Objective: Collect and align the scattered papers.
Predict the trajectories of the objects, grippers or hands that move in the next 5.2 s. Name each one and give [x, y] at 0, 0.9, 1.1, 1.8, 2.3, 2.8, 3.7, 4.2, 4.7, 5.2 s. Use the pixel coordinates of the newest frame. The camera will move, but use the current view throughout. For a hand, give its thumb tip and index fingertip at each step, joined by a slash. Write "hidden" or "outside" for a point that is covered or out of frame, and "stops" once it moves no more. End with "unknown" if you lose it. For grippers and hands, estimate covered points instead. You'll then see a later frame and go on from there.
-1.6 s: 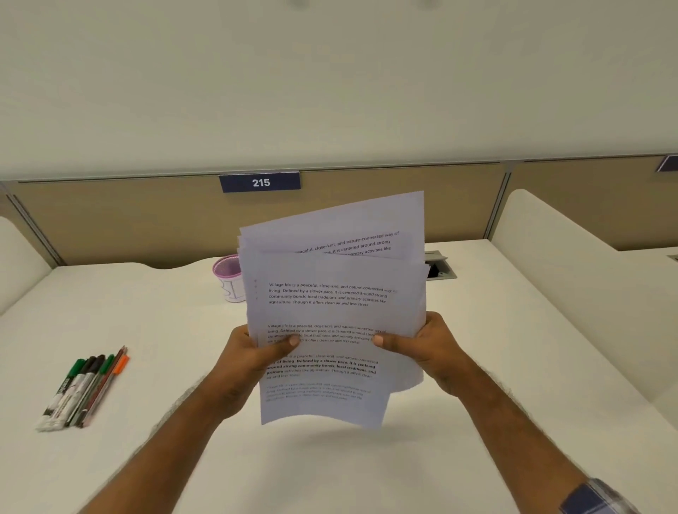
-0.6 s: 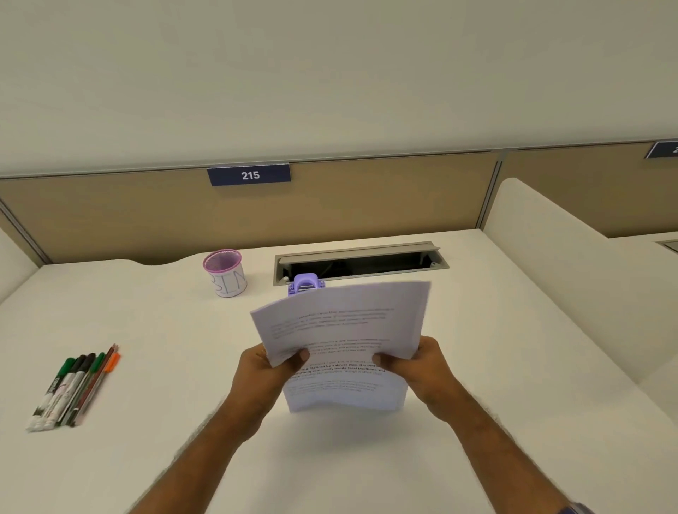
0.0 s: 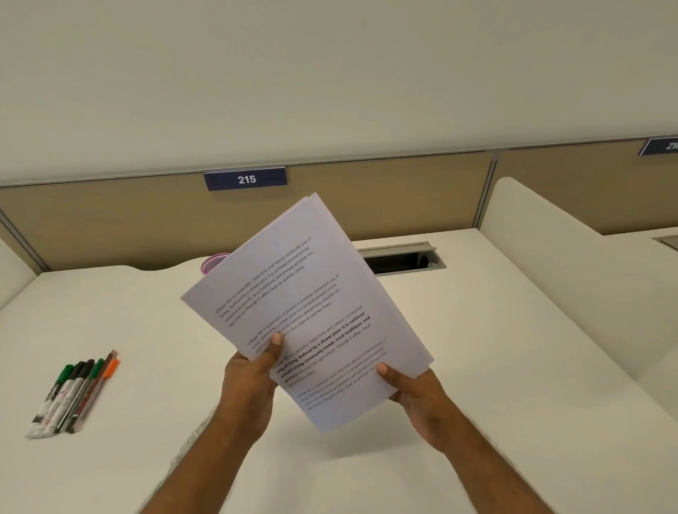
stack of printed white papers: [309, 316] [335, 346] [337, 343] [337, 329] [345, 352] [305, 312] [330, 378] [346, 350] [351, 365] [350, 356]
left hand: [280, 336]/[278, 320] [304, 341]/[300, 324] [306, 346]/[305, 333] [306, 331]/[305, 314] [310, 355]/[316, 349] [281, 333]/[272, 312] [257, 360]/[273, 352] [287, 365]/[285, 354] [292, 377]/[295, 371] [287, 379]/[289, 374]
right hand: [374, 370]/[378, 342] [367, 340]/[374, 318] [370, 338]/[374, 319] [368, 333]/[369, 330] [372, 365]/[373, 353] [374, 359]/[372, 336] [399, 369]/[390, 351] [405, 363]/[406, 352] [404, 376]/[407, 361] [405, 378]/[407, 366]

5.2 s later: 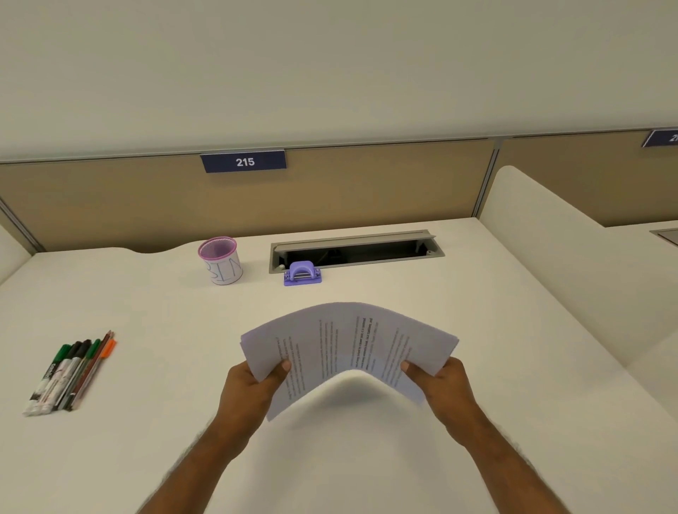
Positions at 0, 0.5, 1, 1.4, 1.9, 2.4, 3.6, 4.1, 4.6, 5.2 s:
stack of printed white papers: [347, 339] [342, 353] [341, 334] [358, 338] [346, 350] [349, 335] [349, 346] [303, 316] [329, 336] [328, 384]
left hand: [285, 361]/[287, 356] [280, 359]/[285, 358] [292, 359]/[294, 346] [294, 367]/[300, 354] [298, 327]/[308, 317] [323, 331]/[325, 319] [312, 361]/[320, 357] [294, 347]/[289, 325] [306, 363]/[306, 348] [256, 364]/[270, 348]
right hand: [402, 362]/[404, 351] [413, 346]/[423, 329] [392, 342]/[382, 334] [378, 341]/[382, 314] [374, 346]/[368, 328] [378, 339]/[375, 333] [378, 374]/[372, 368] [386, 367]/[406, 348] [377, 366]/[378, 347] [399, 371]/[390, 356]

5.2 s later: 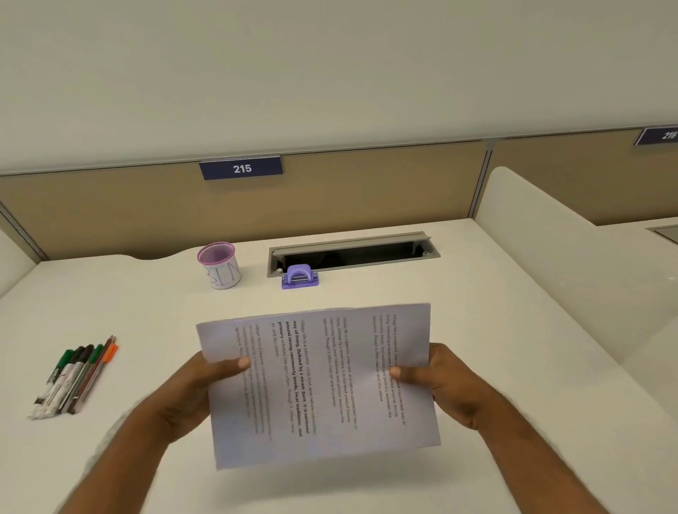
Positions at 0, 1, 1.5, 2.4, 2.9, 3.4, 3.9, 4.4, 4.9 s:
stack of printed white papers: [321, 382] [349, 360] [351, 360] [350, 308] [355, 346] [356, 326] [352, 337] [357, 348] [364, 349]
left hand: [250, 363]/[265, 348] [289, 373]/[291, 364] [288, 370]/[293, 362] [312, 352]/[308, 339] [278, 323]/[307, 329] [321, 322]/[328, 315] [317, 335]/[329, 335] [321, 335]/[329, 342] [328, 336]/[335, 346]
right hand: [390, 368]/[382, 354] [403, 381]/[404, 375] [404, 377]/[406, 367] [373, 320]/[370, 303] [387, 353]/[376, 334] [389, 342]/[382, 335] [386, 355]/[377, 348] [385, 358]/[379, 348] [386, 349]/[383, 343]

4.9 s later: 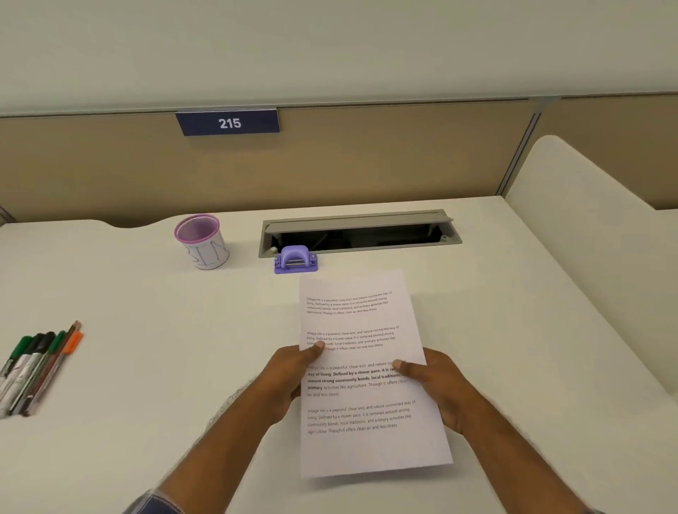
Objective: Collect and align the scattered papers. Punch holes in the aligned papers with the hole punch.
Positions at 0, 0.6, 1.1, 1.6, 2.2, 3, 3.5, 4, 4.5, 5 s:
stack of printed white papers: [366, 362] [370, 358] [369, 355] [368, 354] [375, 373] [412, 410] [400, 415] [388, 421] [386, 412] [377, 414]
purple hole punch: [296, 260] [296, 260] [305, 259] [293, 279] [287, 400] [316, 423] stops
left hand: [323, 345]/[332, 354] [294, 282]/[292, 263] [298, 263]/[299, 240] [296, 276]/[288, 266] [288, 388]/[283, 386] [313, 398]/[309, 409] [305, 404]/[305, 412] stops
right hand: [392, 365]/[388, 355] [395, 359]/[392, 351] [397, 358]/[393, 350] [396, 358]/[393, 352] [403, 379]/[401, 373] [443, 421]/[439, 408] [431, 423]/[428, 411] [417, 422]/[414, 411] [418, 419]/[416, 407] [408, 421]/[405, 409]

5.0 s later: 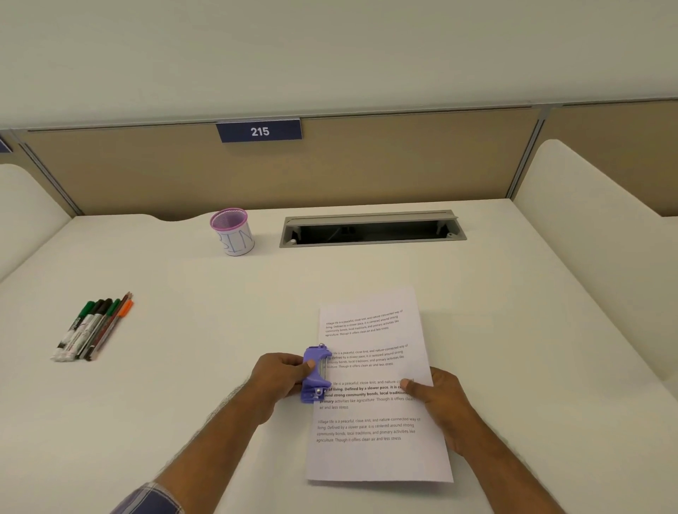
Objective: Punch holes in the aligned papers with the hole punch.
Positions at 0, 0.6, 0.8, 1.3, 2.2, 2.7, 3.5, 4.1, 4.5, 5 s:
stack of printed white papers: [373, 375] [372, 378] [371, 379] [371, 380] [372, 380] [372, 380] [371, 378] [380, 371] [399, 363] [412, 360]
left hand: [313, 365]/[310, 370] [317, 371]/[305, 371] [317, 370]/[294, 372] [314, 368]/[292, 366] [314, 372]/[284, 369] [315, 369]/[286, 367] [317, 360]/[303, 367] [316, 361]/[308, 368] [315, 360]/[308, 366] [314, 330]/[301, 333]
right hand: [400, 382]/[398, 373] [398, 384]/[396, 376] [398, 385]/[396, 375] [398, 384]/[396, 375] [398, 387]/[397, 377] [396, 388]/[396, 378] [396, 386]/[396, 376] [405, 380]/[404, 369] [422, 371]/[422, 362] [438, 366]/[436, 355]

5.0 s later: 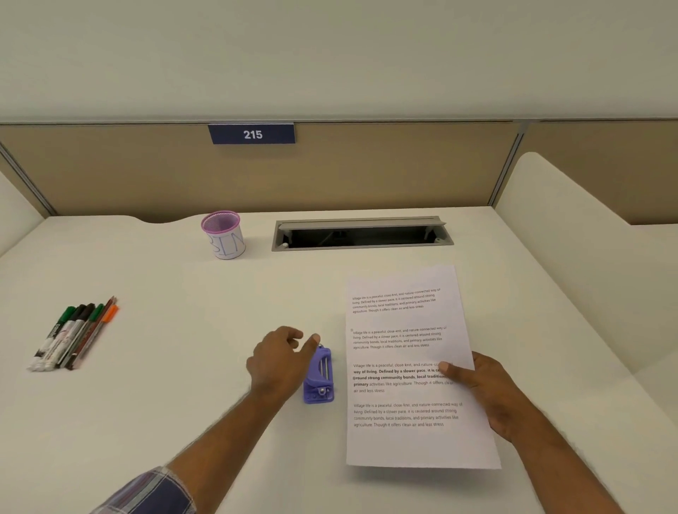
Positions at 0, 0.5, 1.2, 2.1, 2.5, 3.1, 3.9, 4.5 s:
stack of printed white papers: [411, 360] [414, 332] [442, 335] [443, 339] [402, 285] [427, 293] [439, 337] [449, 335]
left hand: [314, 333]/[300, 336] [380, 323]/[382, 319] [408, 319]/[414, 313] [407, 344]/[412, 342] [390, 315]/[385, 303] [412, 317]/[400, 294] [386, 310]/[381, 300] [395, 354]/[387, 339]
right hand: [437, 366]/[434, 355] [449, 340]/[441, 326] [471, 330]/[474, 318] [461, 360]/[465, 348] [467, 355]/[479, 334] [474, 345]/[477, 315] [502, 360]/[493, 333] [497, 368]/[506, 357]

